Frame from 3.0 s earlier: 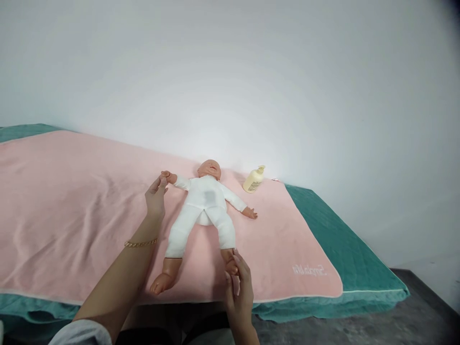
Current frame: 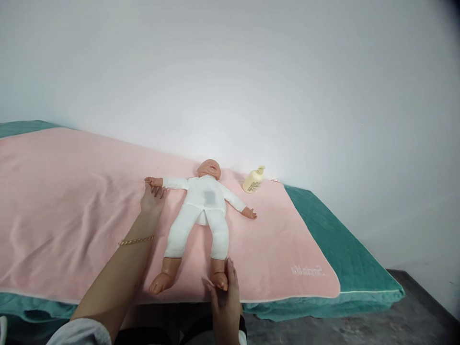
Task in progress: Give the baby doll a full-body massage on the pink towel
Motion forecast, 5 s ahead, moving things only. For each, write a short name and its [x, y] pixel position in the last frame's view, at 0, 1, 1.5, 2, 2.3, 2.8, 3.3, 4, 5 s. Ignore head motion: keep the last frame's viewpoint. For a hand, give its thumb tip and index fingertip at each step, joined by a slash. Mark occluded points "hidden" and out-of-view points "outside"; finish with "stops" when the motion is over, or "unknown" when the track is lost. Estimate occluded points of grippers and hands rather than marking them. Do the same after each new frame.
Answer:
left hand: [148, 182]/[154, 182] [198, 201]/[198, 189] [199, 203]/[199, 193] [186, 186]/[186, 179] [160, 177]/[164, 174] [148, 184]/[151, 182] [150, 183]/[152, 182] [183, 186]/[180, 179] [196, 197]/[194, 188]
right hand: [213, 282]/[227, 262] [226, 233]/[234, 218] [224, 226]/[233, 213] [227, 247]/[237, 230] [225, 265]/[233, 245] [215, 282]/[219, 263] [210, 283]/[214, 265] [229, 243]/[237, 226] [225, 226]/[232, 211]

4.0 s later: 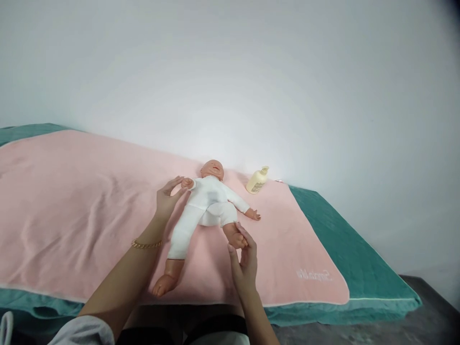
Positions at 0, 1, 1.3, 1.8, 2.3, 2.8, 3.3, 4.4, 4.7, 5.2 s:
left hand: [186, 187]/[183, 180] [198, 198]/[197, 189] [184, 185]/[182, 177] [152, 180]/[157, 179] [151, 185]/[155, 183] [156, 178]/[159, 176] [189, 187]/[187, 178] [202, 200]/[202, 191] [193, 191]/[192, 181] [158, 178]/[162, 176]
right hand: [232, 246]/[240, 228] [228, 228]/[235, 213] [230, 247]/[239, 230] [227, 281]/[237, 259] [219, 286]/[228, 266] [231, 278]/[239, 260] [233, 245]/[239, 230] [229, 231]/[236, 215] [231, 255]/[238, 237] [220, 283]/[226, 264]

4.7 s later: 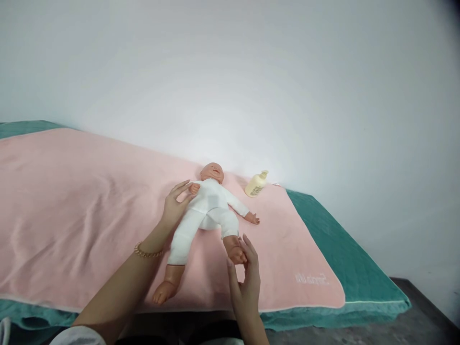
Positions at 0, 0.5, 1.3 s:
left hand: [195, 194]/[193, 184] [158, 180]/[162, 178] [152, 185]/[156, 185]
right hand: [233, 260]/[240, 241] [220, 288]/[227, 269] [218, 294]/[225, 274]

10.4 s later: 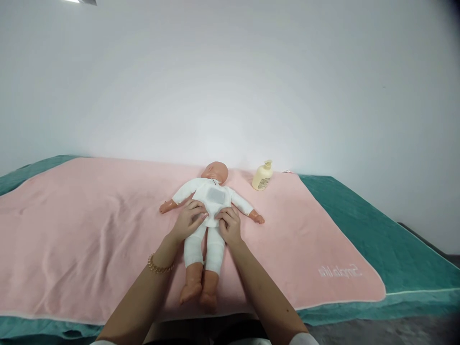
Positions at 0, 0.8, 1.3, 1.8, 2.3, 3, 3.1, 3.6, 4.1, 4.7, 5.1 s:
left hand: [206, 215]/[209, 217] [207, 215]/[210, 213] [206, 214]/[212, 209] [206, 213]/[211, 210] [213, 194]/[216, 191] [212, 191]/[214, 195] [212, 190]/[214, 194] [212, 191]/[214, 193] [212, 190]/[216, 189] stops
right hand: [223, 219]/[214, 222] [221, 217]/[213, 214] [220, 213]/[213, 208] [220, 212]/[211, 210] [224, 195]/[219, 189] [223, 192]/[216, 195] [223, 192]/[217, 194] [221, 193]/[215, 192] [219, 195]/[216, 188] stops

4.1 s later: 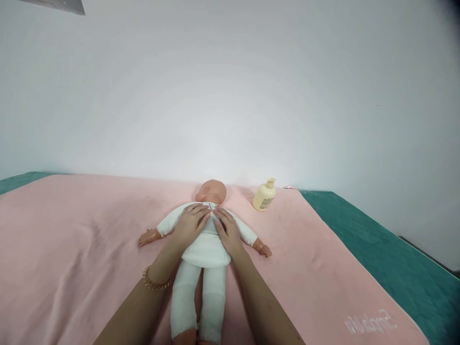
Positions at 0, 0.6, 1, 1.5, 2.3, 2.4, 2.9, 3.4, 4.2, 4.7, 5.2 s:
left hand: [208, 215]/[213, 212] [209, 216]/[212, 210] [209, 216]/[211, 210] [195, 210]/[199, 203] [193, 267]/[205, 264] [193, 267]/[206, 266] [196, 264]/[205, 264] [195, 262]/[204, 252] [198, 265]/[204, 246] [199, 262]/[202, 238] [200, 254]/[203, 239]
right hand: [216, 220]/[212, 211] [216, 220]/[212, 210] [215, 221]/[212, 210] [221, 221]/[216, 210] [219, 271]/[207, 265] [219, 269]/[207, 264] [218, 264]/[206, 262] [214, 263]/[208, 252] [209, 266]/[208, 246] [209, 266]/[210, 242] [212, 260]/[210, 243]

